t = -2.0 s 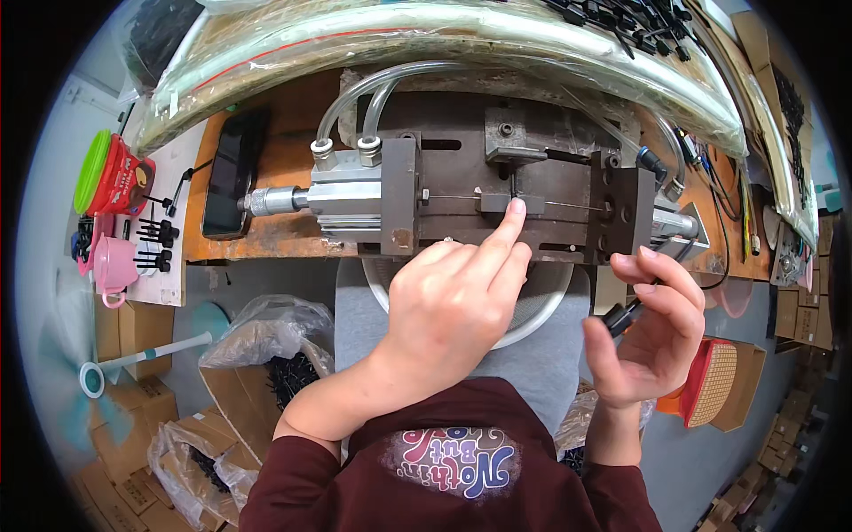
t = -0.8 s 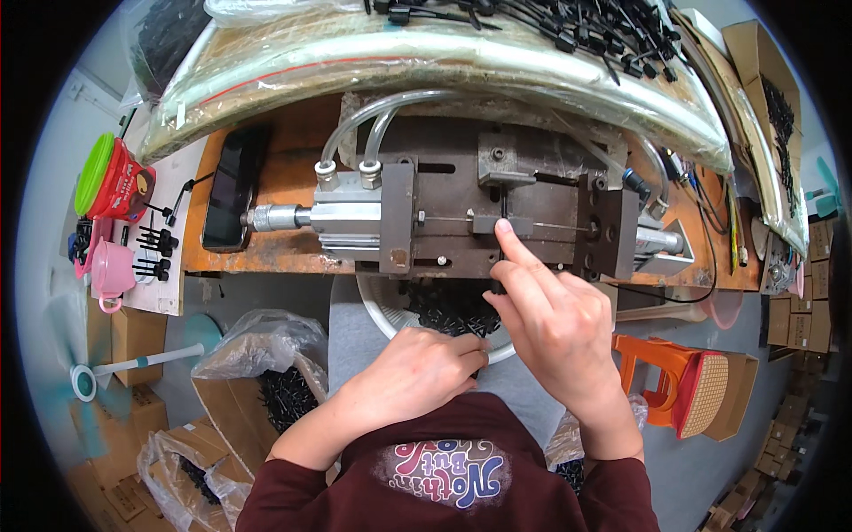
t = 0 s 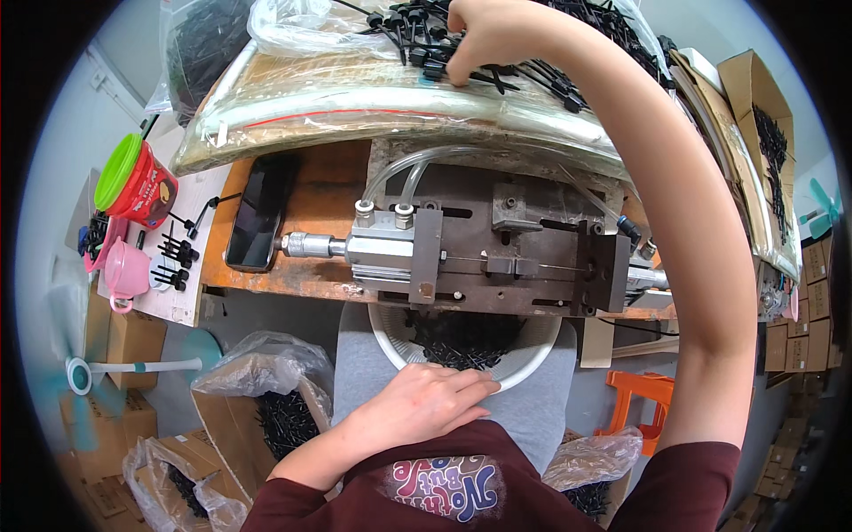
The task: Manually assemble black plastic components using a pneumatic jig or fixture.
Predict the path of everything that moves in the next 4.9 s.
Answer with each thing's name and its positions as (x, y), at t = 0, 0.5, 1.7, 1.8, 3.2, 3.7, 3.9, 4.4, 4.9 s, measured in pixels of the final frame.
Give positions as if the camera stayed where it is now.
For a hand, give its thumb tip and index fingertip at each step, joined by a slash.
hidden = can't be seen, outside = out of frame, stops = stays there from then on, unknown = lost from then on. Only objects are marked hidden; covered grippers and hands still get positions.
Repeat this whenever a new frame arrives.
bunch of black mascara wands: (466, 64) (458, 58) (607, 162) (599, 190) (574, 371) (606, 356) (604, 357) (550, 366) (602, 347)
left hand: (484, 415)/(490, 388) (483, 417)/(491, 390) (482, 315)/(470, 223) (487, 322)/(478, 227) (543, 385)/(562, 341) (500, 349)/(512, 321) (500, 333)/(507, 309) (512, 397)/(548, 358) (501, 357)/(523, 325)
right hand: (454, 76)/(477, 50) (482, 76)/(465, 53) (603, 133)/(595, 128) (589, 173)/(581, 166) (550, 356)/(562, 317) (567, 330)/(581, 308) (567, 335)/(582, 308) (551, 349)/(548, 320) (560, 322)/(574, 304)

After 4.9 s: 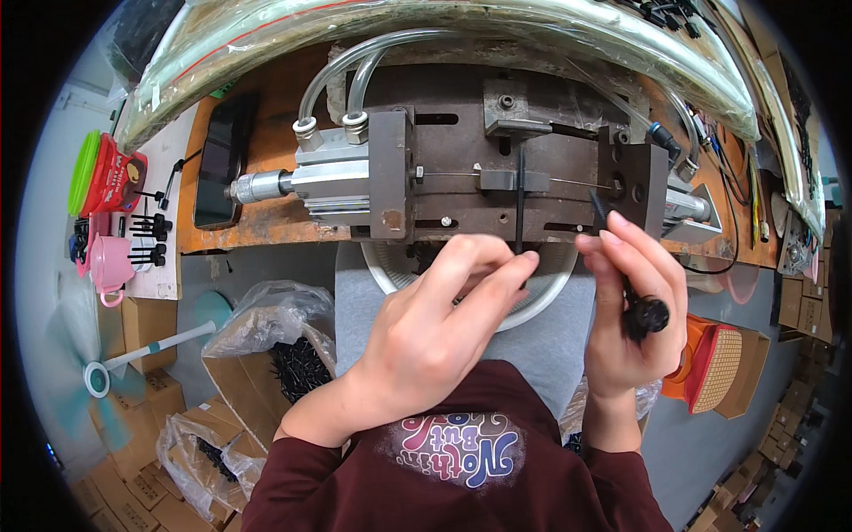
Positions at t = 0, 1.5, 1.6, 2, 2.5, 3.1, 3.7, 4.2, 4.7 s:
black mascara wand: hidden (516, 177) (516, 177) (517, 216) hidden hidden hidden hidden hidden
black mascara wand: hidden (647, 329) (653, 326) (598, 239) (512, 196) hidden hidden hidden hidden
black mascara wand: hidden hidden hidden hidden hidden (526, 136) (516, 185) (516, 175) (519, 172)
left hand: (508, 300)/(535, 261) (509, 272)/(515, 240) (511, 274)/(517, 240) (503, 1)/outside outside (501, 269)/(510, 230) (504, 280)/(511, 255) (511, 265)/(516, 241) (512, 269)/(517, 245)
right hand: (582, 257)/(603, 235) (592, 306)/(620, 259) (596, 311)/(629, 258) (556, 301)/(585, 267) (512, 268)/(521, 246) outside outside outside outside

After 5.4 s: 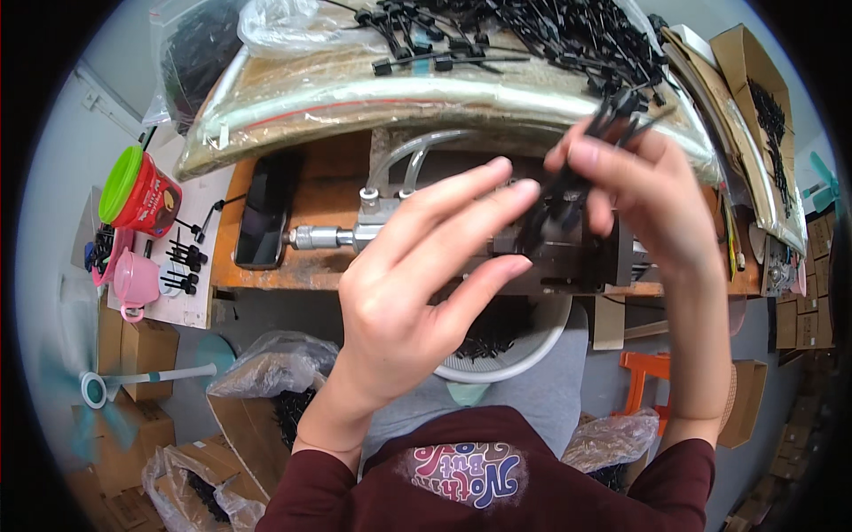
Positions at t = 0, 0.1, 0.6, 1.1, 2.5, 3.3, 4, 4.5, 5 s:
bunch of black mascara wands: (575, 180) (582, 229) (614, 294) (611, 298) (578, 334) (619, 327) (590, 324) (611, 310) (595, 335)
left hand: (505, 265)/(518, 204) (521, 302)/(543, 254) (520, 328)/(521, 301) (524, 325)/(529, 294) (553, 378)/(567, 332) (512, 313)/(516, 289) (540, 388)/(568, 354) (508, 317)/(516, 294) (532, 343)/(539, 308)
right hand: (580, 143)/(561, 144) (565, 218)/(548, 216) (621, 280)/(615, 267) (622, 278)/(613, 271) (576, 311)/(579, 276) (613, 313)/(617, 305) (593, 312)/(579, 306) (598, 309)/(597, 292) (561, 352)/(593, 314)

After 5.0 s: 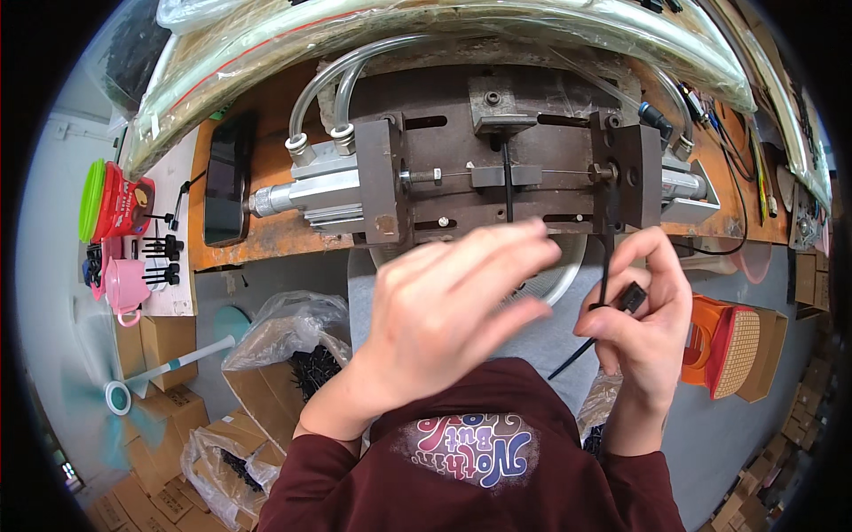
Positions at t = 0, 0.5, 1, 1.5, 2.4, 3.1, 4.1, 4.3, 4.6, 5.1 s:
black mascara wand: hidden (509, 194) (508, 174) hidden hidden hidden hidden hidden hidden hidden
black mascara wand: hidden (619, 284) (670, 271) (507, 196) (508, 209) hidden hidden hidden hidden hidden
bunch of black mascara wands: hidden hidden hidden hidden outside outside (482, 56) (528, 254) (465, 264) (386, 310)
black mascara wand: hidden hidden hidden hidden hidden hidden hidden (589, 243) (555, 255) (509, 182)
left hand: (532, 302)/(538, 259) (511, 277)/(520, 241) (508, 264)/(511, 231) (498, 350)/(488, 307) outside outside outside (570, 258)/(604, 236) (498, 275)/(533, 259) (431, 307)/(454, 302)
right hand: (568, 317)/(611, 266) (629, 290)/(622, 243) (656, 314)/(665, 256) (521, 268)/(517, 243) (521, 308)/(523, 288) (495, 359)/(493, 347) (538, 326)/(578, 292) (541, 335)/(578, 302) (549, 325)/(565, 296) (529, 268)/(525, 247)

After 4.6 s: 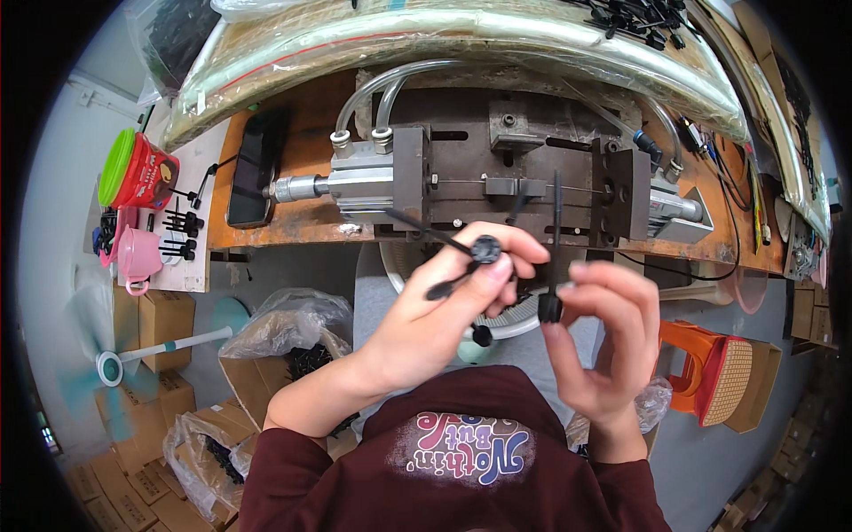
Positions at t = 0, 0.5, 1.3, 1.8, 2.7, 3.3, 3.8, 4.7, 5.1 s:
bunch of black mascara wands: (477, 255) (408, 282) (479, 304) (436, 288) (439, 285) (392, 270) (394, 259) (448, 264) hidden
black mascara wand: (554, 255) (518, 193) hidden hidden hidden hidden hidden hidden hidden
black mascara wand: hidden hidden (544, 334) (518, 195) hidden hidden hidden hidden hidden
black mascara wand: hidden hidden hidden hidden (540, 224) (516, 202) hidden hidden hidden
black mascara wand: hidden hidden hidden hidden hidden hidden (528, 244) (512, 203) hidden
left hand: (504, 264)/(535, 257) (448, 279)/(466, 284) (475, 303)/(511, 256) (420, 244)/(483, 306) (436, 251)/(502, 276) (309, 201)/(399, 257) (349, 226)/(417, 212) (476, 237)/(516, 240) (456, 251)/(471, 191)
right hand: (546, 319)/(561, 289) (531, 270)/(528, 251) (568, 405)/(585, 343) (526, 266)/(527, 242) (530, 288)/(548, 263) (504, 308)/(508, 268) (531, 310)/(539, 282) (502, 327)/(486, 307) (526, 266)/(527, 240)

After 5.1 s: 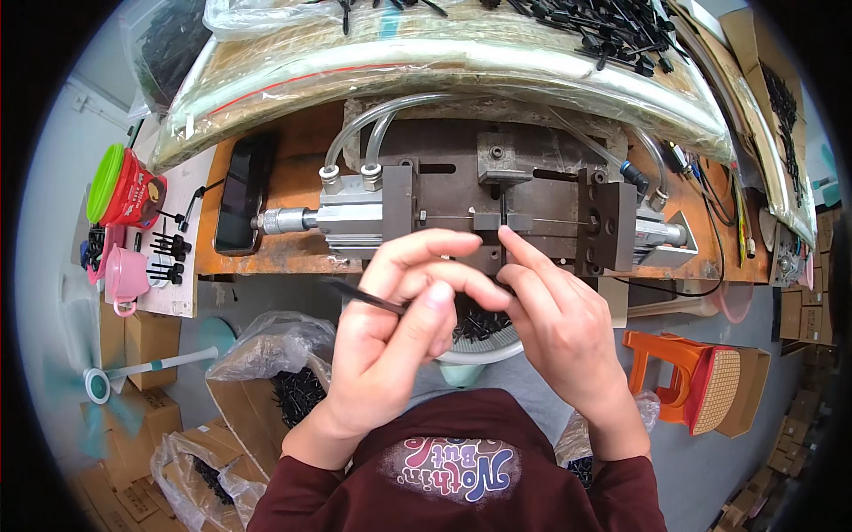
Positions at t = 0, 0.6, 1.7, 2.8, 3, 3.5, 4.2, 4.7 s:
black mascara wand: (379, 302) (418, 242) (506, 215) hidden hidden hidden hidden hidden
bunch of black mascara wands: hidden hidden (564, 35) outside (612, 71) (607, 233) (602, 271) (613, 266)
left hand: (444, 293)/(458, 229) (414, 321)/(403, 246) (505, 296)/(503, 274) (505, 244)/(466, 119) (487, 168)/(429, 40) (484, 321)/(503, 280) (507, 318)/(514, 290) (492, 327)/(502, 296)
right hand: (512, 299)/(513, 274) (515, 295)/(519, 263) (596, 48)/(564, 17) outside (604, 52)/(586, 39) (629, 193)/(613, 187) (642, 233)/(620, 235) (639, 238)/(620, 239)

